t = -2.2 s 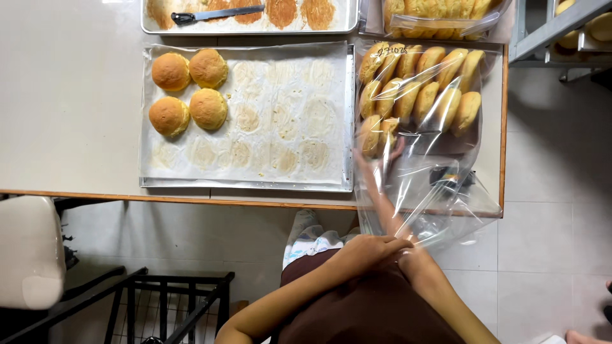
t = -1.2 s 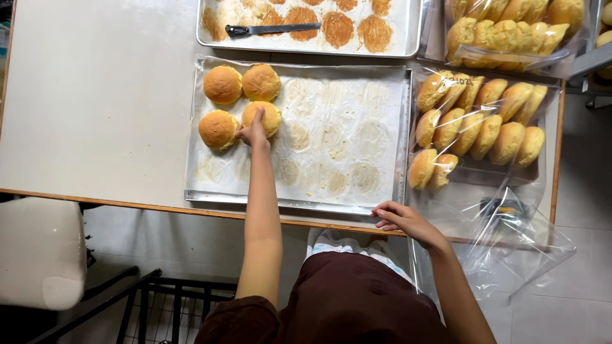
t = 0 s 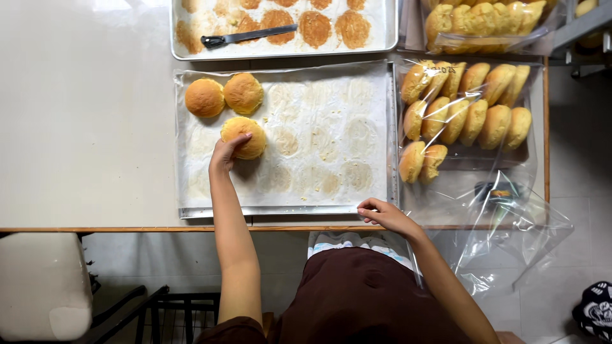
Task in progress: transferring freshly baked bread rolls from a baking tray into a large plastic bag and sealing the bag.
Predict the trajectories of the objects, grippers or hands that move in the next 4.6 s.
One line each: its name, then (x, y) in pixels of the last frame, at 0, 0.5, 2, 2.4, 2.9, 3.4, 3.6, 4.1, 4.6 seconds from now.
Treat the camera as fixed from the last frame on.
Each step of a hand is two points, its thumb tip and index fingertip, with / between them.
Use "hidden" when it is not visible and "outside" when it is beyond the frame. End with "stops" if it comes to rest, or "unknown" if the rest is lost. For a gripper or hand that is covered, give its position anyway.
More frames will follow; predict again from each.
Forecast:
golden bread roll: (243, 137) (326, 184) (457, 153) (459, 161) stops
golden bread roll: (251, 147) (344, 187) (478, 154) (479, 164) stops
golden bread roll: (243, 94) (243, 94) (243, 94) (243, 94) (243, 94) (252, 93) (231, 87) (216, 92) (275, 113)
golden bread roll: (205, 97) (205, 97) (205, 97) (205, 97) (205, 97) (205, 97) (205, 97) (229, 98) (289, 113)
left hand: (256, 134)/(235, 134) (326, 183)/(323, 165) (506, 281)/(508, 280) (456, 264)/(456, 238) (241, 126)/(244, 139) (248, 76)/(231, 95) (224, 78)/(208, 91) (202, 87)/(205, 96) (258, 107)/(267, 103)
right hand: (359, 212)/(358, 209) (392, 192)/(372, 180) (449, 161)/(486, 152) (447, 196)/(482, 175) (525, 249)/(516, 277) (406, 191)/(395, 193) (401, 186)/(391, 187) (405, 179)/(394, 181) (393, 180)/(379, 176)

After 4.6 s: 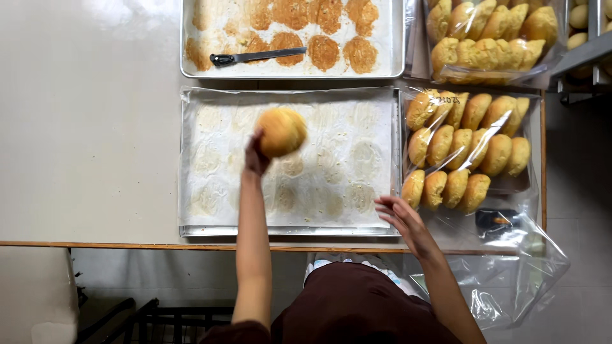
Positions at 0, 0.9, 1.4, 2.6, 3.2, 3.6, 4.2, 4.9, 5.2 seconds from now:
large clear plastic bag: (471, 186) (465, 185) (457, 166) (467, 183) (468, 180) (469, 174) (471, 178) (469, 183) (467, 181)
golden bread roll: (279, 132) (566, 329) (526, 206) (500, 188) stops
golden bread roll: (293, 133) (577, 319) (533, 208) (523, 188) stops
left hand: (263, 126)/(270, 121) (488, 305)/(522, 293) (540, 285)/(552, 280) (409, 297)/(431, 282) (422, 282)/(426, 280) (427, 277)/(432, 278) (418, 274)/(428, 287) (402, 298)/(412, 293) (388, 292)/(383, 281)
right hand: (396, 206)/(381, 199) (593, 334)/(568, 306) (505, 216)/(532, 212) (523, 303)/(567, 305) (544, 292)/(573, 274) (586, 270)/(597, 275) (569, 284)/(586, 296) (581, 295)/(593, 323) (559, 305)/(555, 303)

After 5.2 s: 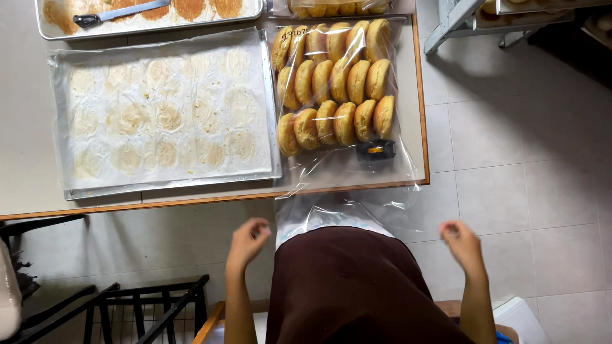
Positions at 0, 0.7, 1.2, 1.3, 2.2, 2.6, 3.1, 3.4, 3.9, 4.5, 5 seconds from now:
large clear plastic bag: (340, 117) (340, 112) (340, 105) (338, 102) (337, 88) (338, 88) (339, 99) (340, 109) stops
left hand: (269, 232)/(268, 223) (277, 167)/(274, 170) (265, 173)/(259, 153) (266, 173)/(262, 143) (273, 150)/(268, 154) (275, 144)/(272, 143) (270, 180)/(265, 175) (275, 200)/(272, 190) (274, 195)/(272, 194) (281, 203)/(275, 195) (279, 186)/(270, 183)
right hand: (438, 229)/(439, 229) (419, 152)/(412, 157) (427, 162)/(430, 142) (436, 157)/(424, 143) (422, 132)/(419, 139) (419, 134)/(428, 120) (427, 169)/(437, 162) (426, 192)/(430, 178) (424, 182)/(429, 178) (420, 194)/(422, 185) (418, 170)/(430, 168)

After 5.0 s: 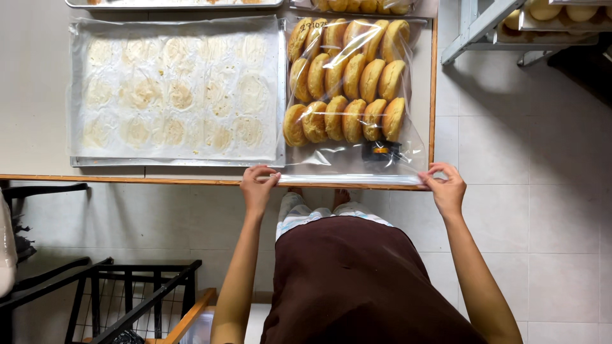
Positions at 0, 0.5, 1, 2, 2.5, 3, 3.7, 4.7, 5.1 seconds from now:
large clear plastic bag: (348, 100) (346, 96) (348, 92) (347, 88) (346, 85) (347, 85) (347, 85) stops
left hand: (280, 175)/(271, 171) (280, 164)/(271, 165) (283, 159)/(276, 159) (282, 145)/(277, 144) (284, 137)/(275, 140) (282, 137)/(275, 141) (283, 141)/(278, 142) (343, 138)/(343, 139) (358, 175)/(348, 136)
right hand: (419, 173)/(431, 172) (417, 165)/(426, 170) (415, 158)/(418, 163) (414, 146)/(420, 144) (419, 136)/(422, 141) (419, 134)/(424, 140) (421, 136)/(423, 136) (423, 133)/(429, 133) (373, 165)/(379, 140)

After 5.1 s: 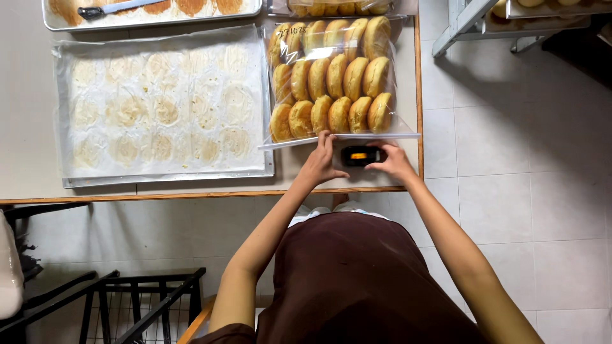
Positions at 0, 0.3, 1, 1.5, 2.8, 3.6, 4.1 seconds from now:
black and orange tape dispenser: (361, 156) (340, 159) (338, 160) (338, 161) (331, 166) stops
left hand: (349, 178)/(336, 138) (334, 176)/(336, 136) (332, 177)/(336, 137) (332, 176)/(336, 137) (333, 143)/(333, 135) (300, 140)/(281, 117) (289, 146)/(266, 126)
right hand: (364, 166)/(369, 140) (342, 168)/(344, 150) (366, 160)/(368, 159) (359, 162)/(370, 163) (339, 138)/(351, 131) (354, 118)/(363, 113) (302, 159)/(300, 150)

